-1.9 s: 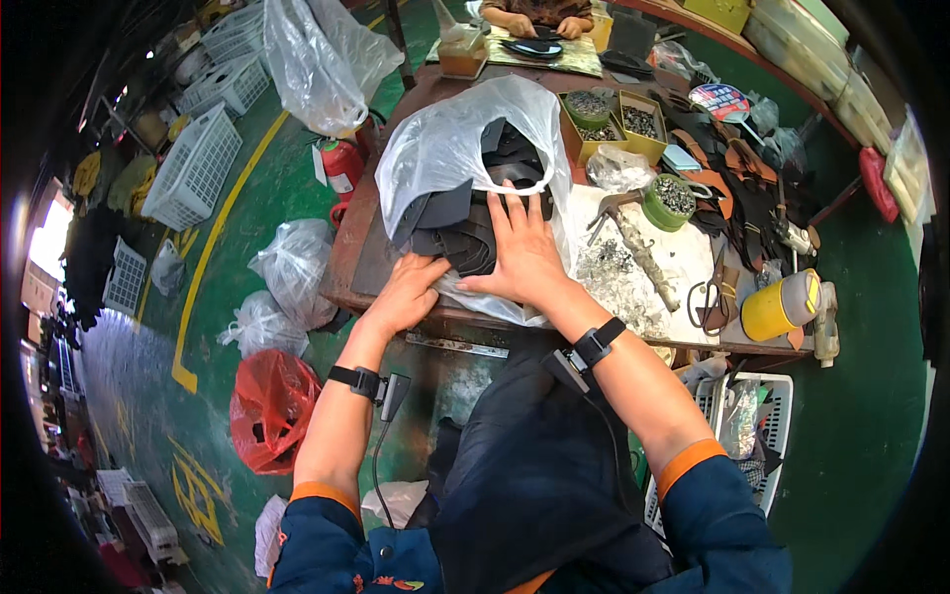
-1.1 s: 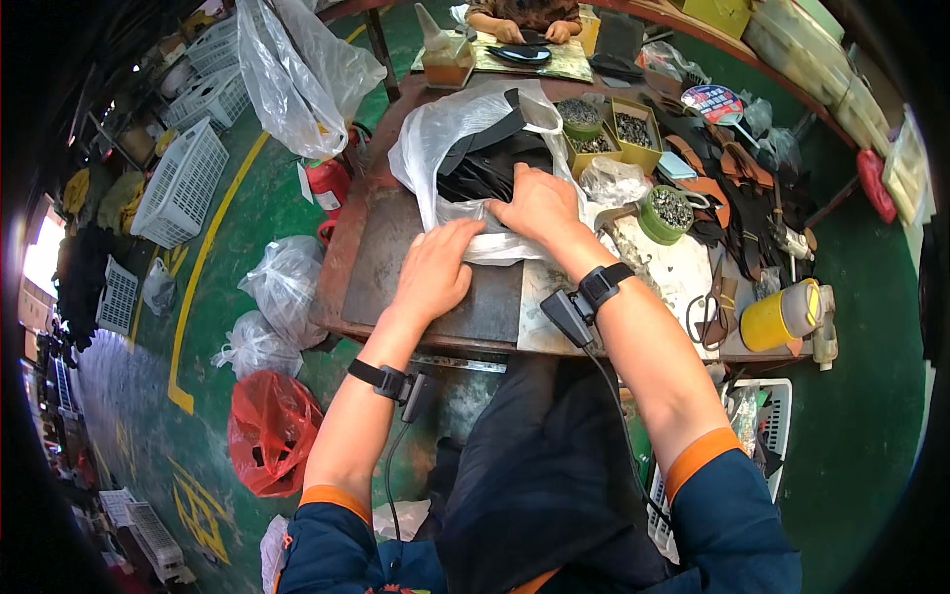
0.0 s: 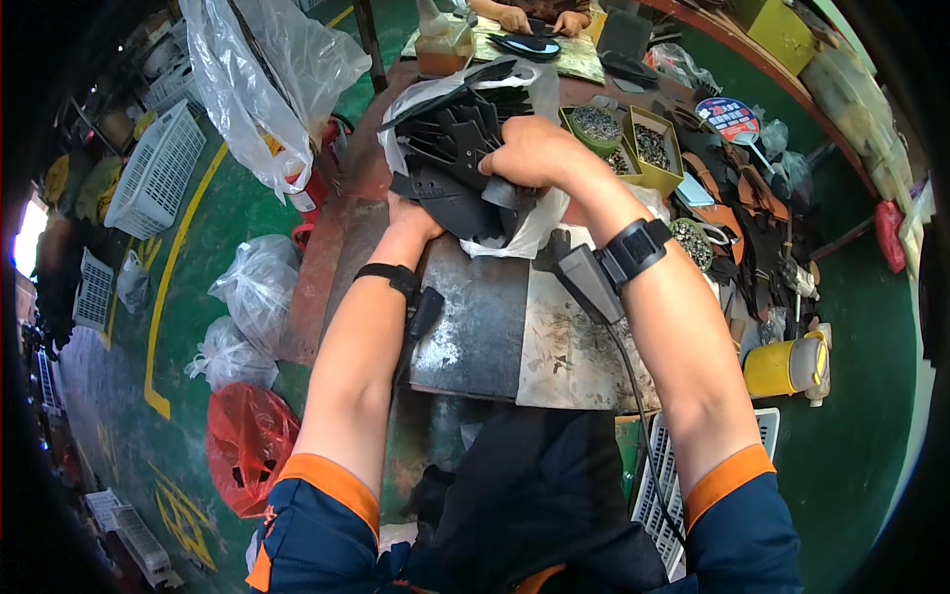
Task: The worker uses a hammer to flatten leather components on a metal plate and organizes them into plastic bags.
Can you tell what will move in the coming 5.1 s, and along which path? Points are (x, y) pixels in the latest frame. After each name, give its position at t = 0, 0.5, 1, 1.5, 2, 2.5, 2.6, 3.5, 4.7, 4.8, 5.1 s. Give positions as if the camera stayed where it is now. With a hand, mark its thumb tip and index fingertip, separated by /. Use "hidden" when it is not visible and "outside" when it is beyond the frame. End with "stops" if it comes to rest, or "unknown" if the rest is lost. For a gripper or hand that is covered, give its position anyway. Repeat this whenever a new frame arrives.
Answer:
white plastic bag of leather pieces: (472, 119) (468, 123) (454, 106) (457, 106) (448, 106) (465, 108) (461, 106) (508, 116) (490, 106) (490, 105) (447, 99)
large stack of black leather pieces: (463, 151) (452, 163) (440, 155) (452, 157) (437, 170) (470, 213) (475, 212) (502, 209) stops
small bunch of black leather pieces: hidden hidden hidden hidden hidden hidden hidden (494, 97) (457, 94) (457, 93) (507, 147)
left hand: (461, 200)/(449, 165) (487, 283)/(477, 247) (528, 214)/(546, 194) (518, 277)/(513, 248) (555, 271)/(537, 247) (393, 208)/(387, 173) (417, 183)/(411, 146) (461, 85)/(451, 76) (417, 132)/(429, 94) (416, 127)/(424, 91) (443, 185)/(484, 137)
right hand: (486, 171)/(516, 164) (471, 164)/(499, 156) (451, 157)/(477, 150) (467, 158)/(489, 151) (470, 188)/(496, 170) (466, 291)/(472, 240) (458, 309)/(471, 249) (460, 316)/(475, 253) stops

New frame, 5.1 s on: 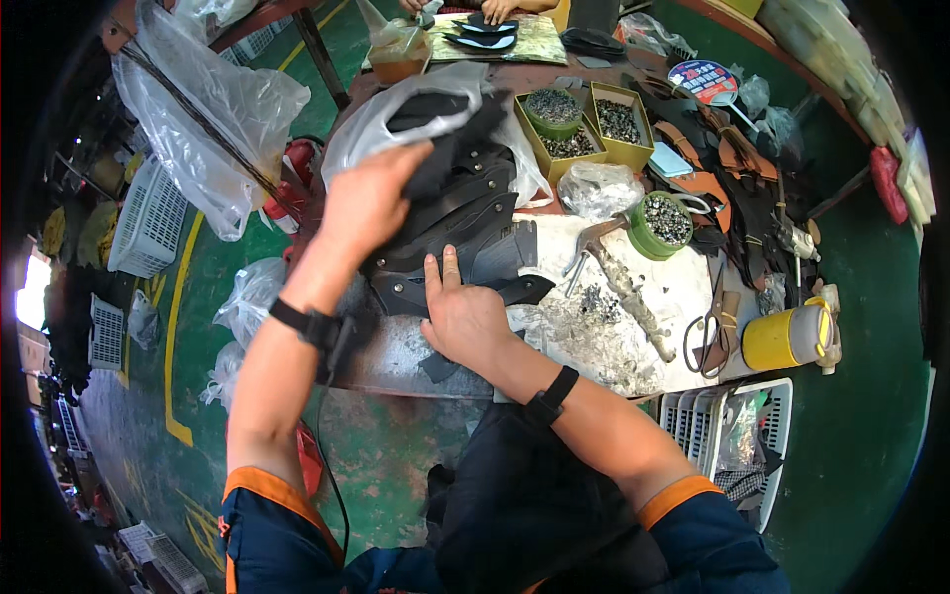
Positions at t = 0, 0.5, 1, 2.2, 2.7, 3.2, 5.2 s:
large stack of black leather pieces: (453, 238) (442, 223) (420, 251) stops
small bunch of black leather pieces: (453, 148) (415, 214) (412, 284) stops
left hand: (396, 197)/(427, 144) (421, 280)/(441, 240) (415, 339)/(440, 291) (431, 354)/(432, 313) (442, 337)/(440, 306) (453, 316)/(448, 287) (392, 564)/(396, 558)
right hand: (432, 324)/(436, 259) (398, 287)/(396, 243) (522, 413)/(512, 392) (584, 244)/(598, 230) (597, 232)/(607, 236) (484, 254)/(485, 258) (558, 418)/(553, 420)

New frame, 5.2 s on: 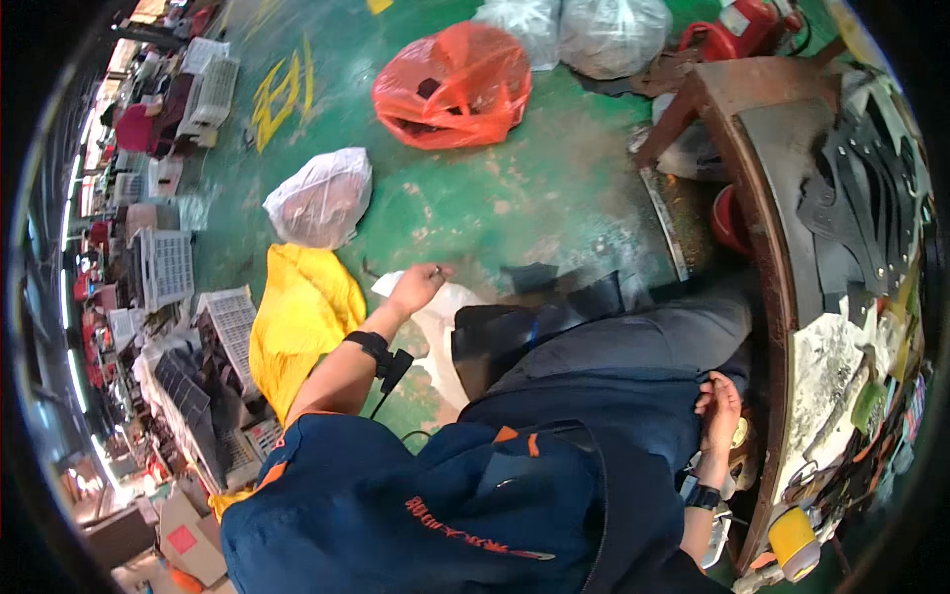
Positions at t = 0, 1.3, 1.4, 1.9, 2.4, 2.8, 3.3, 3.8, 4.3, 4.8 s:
empty translucent plastic bag: (438, 324) (748, 245) (768, 277) (819, 362) (764, 369) (803, 426) (772, 401) (780, 360) (740, 310) (644, 287)
left hand: (444, 276)/(450, 275) (650, 339)/(662, 332) (643, 355)/(657, 350) (633, 359)/(658, 364) (628, 220)/(642, 221) (737, 278)/(730, 284) (824, 334)/(843, 314) (602, 207)/(572, 156) (563, 184)/(560, 125) (550, 172)/(558, 167)
right hand: (721, 380)/(713, 374) (729, 365)/(728, 346) (729, 353)/(738, 328) (684, 311)/(732, 277) (685, 317)/(701, 287) (689, 323)/(699, 295) (693, 331)/(701, 304) (685, 315)/(691, 280) (702, 335)/(708, 297) (725, 337)/(723, 308)

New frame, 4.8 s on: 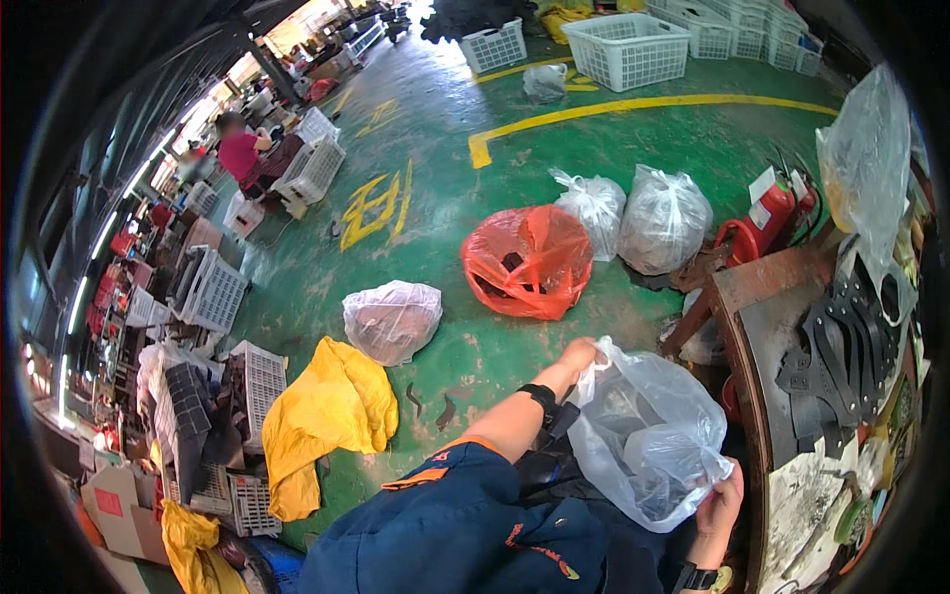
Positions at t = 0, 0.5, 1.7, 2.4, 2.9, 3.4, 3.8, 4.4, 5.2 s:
empty translucent plastic bag: (649, 431) (638, 404) (633, 400) (632, 408) (636, 413) (632, 415) (632, 422) (630, 425) (613, 416)
left hand: (593, 351)/(600, 348) (580, 303)/(582, 304) (569, 309)/(572, 312) (575, 324)/(580, 328) (603, 375)/(609, 370) (597, 414)/(598, 403) (594, 427)/(596, 420) (593, 434)/(600, 422) (505, 376)/(530, 385)
right hand: (712, 484)/(712, 461) (708, 469)/(715, 441) (690, 457)/(692, 454) (691, 461)/(695, 452) (700, 461)/(702, 449) (701, 459)/(703, 449) (701, 460)/(703, 450) (700, 459)/(702, 450) (706, 445)/(706, 438)

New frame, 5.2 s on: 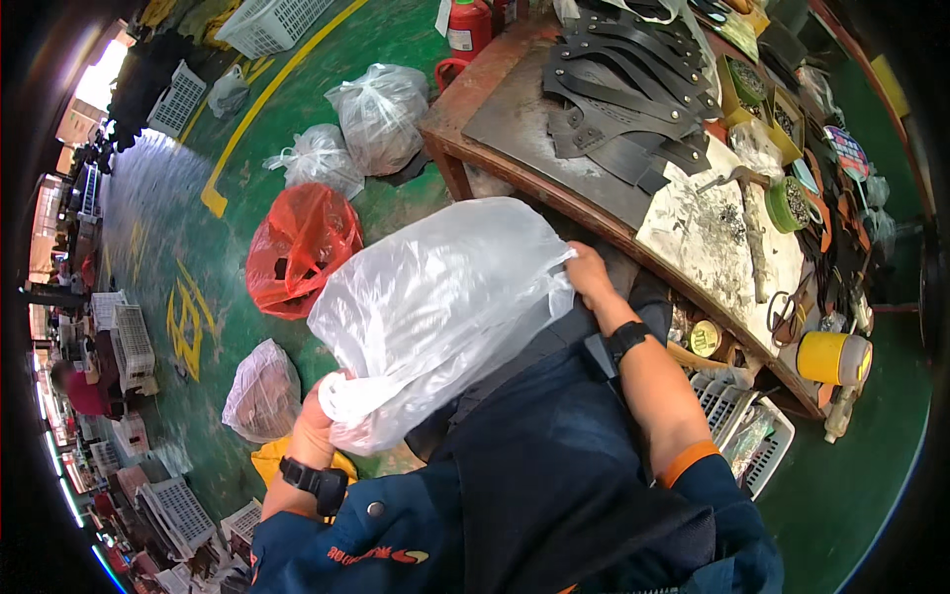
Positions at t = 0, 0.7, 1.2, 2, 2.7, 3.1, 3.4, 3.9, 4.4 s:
empty translucent plastic bag: (442, 315) (409, 326) (428, 293) (311, 312) (285, 310) (265, 240) (444, 270) (427, 241) (449, 287)
left hand: (324, 374)/(351, 359) (272, 315)/(291, 307) (335, 318)/(342, 320) (318, 316)/(325, 306) (335, 268)/(342, 282) (346, 230)/(314, 201) (467, 360)/(482, 334) (410, 313)/(427, 289) (468, 336)/(476, 314)
right hand: (561, 257)/(556, 251) (562, 325)/(546, 314) (594, 253)/(569, 243) (577, 262)/(558, 248) (537, 290)/(540, 251) (527, 261)/(517, 266) (543, 256)/(528, 262) (526, 263)/(517, 267) (577, 295)/(565, 287)

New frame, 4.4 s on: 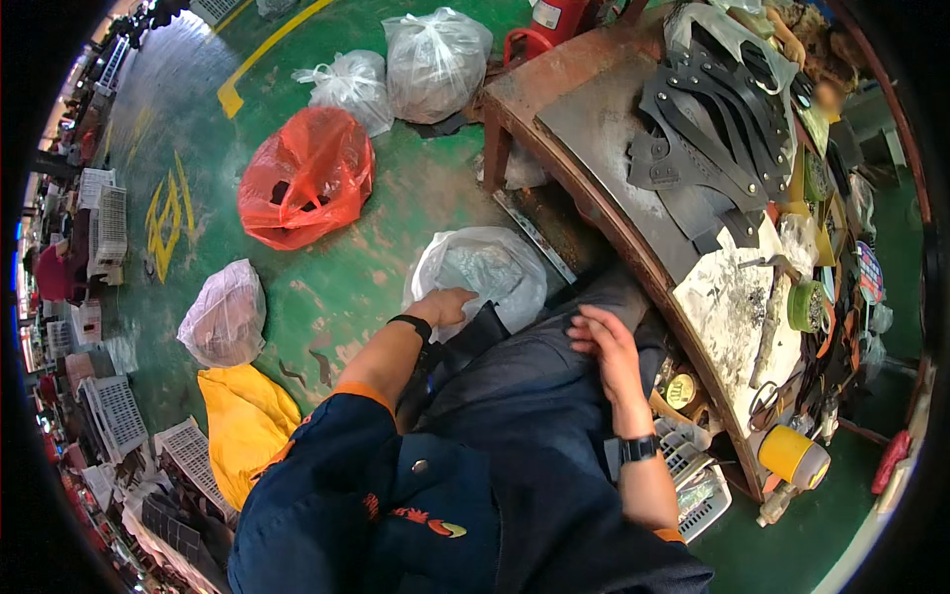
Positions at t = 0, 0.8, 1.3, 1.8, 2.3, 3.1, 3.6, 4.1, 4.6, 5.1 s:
empty translucent plastic bag: (478, 276) (461, 261) (431, 204) (425, 281) (425, 281) (485, 306) (498, 252) (503, 217) (517, 196) (542, 178)
left hand: (460, 316)/(475, 296) (454, 241)/(452, 235) (452, 193)/(450, 170) (443, 302)/(449, 286) (436, 340)/(438, 332) (435, 331)/(445, 317) (436, 239)/(425, 201) (459, 243)/(446, 195) (476, 232)/(484, 206) (488, 276)/(492, 260)
right hand: (595, 323)/(584, 309) (632, 357)/(619, 353) (630, 353)/(620, 348) (627, 348)/(617, 343) (630, 357)/(620, 356) (635, 362)/(621, 351) (636, 360)/(621, 349) (639, 365)/(623, 354) (643, 367)/(621, 354) (650, 368)/(625, 355)

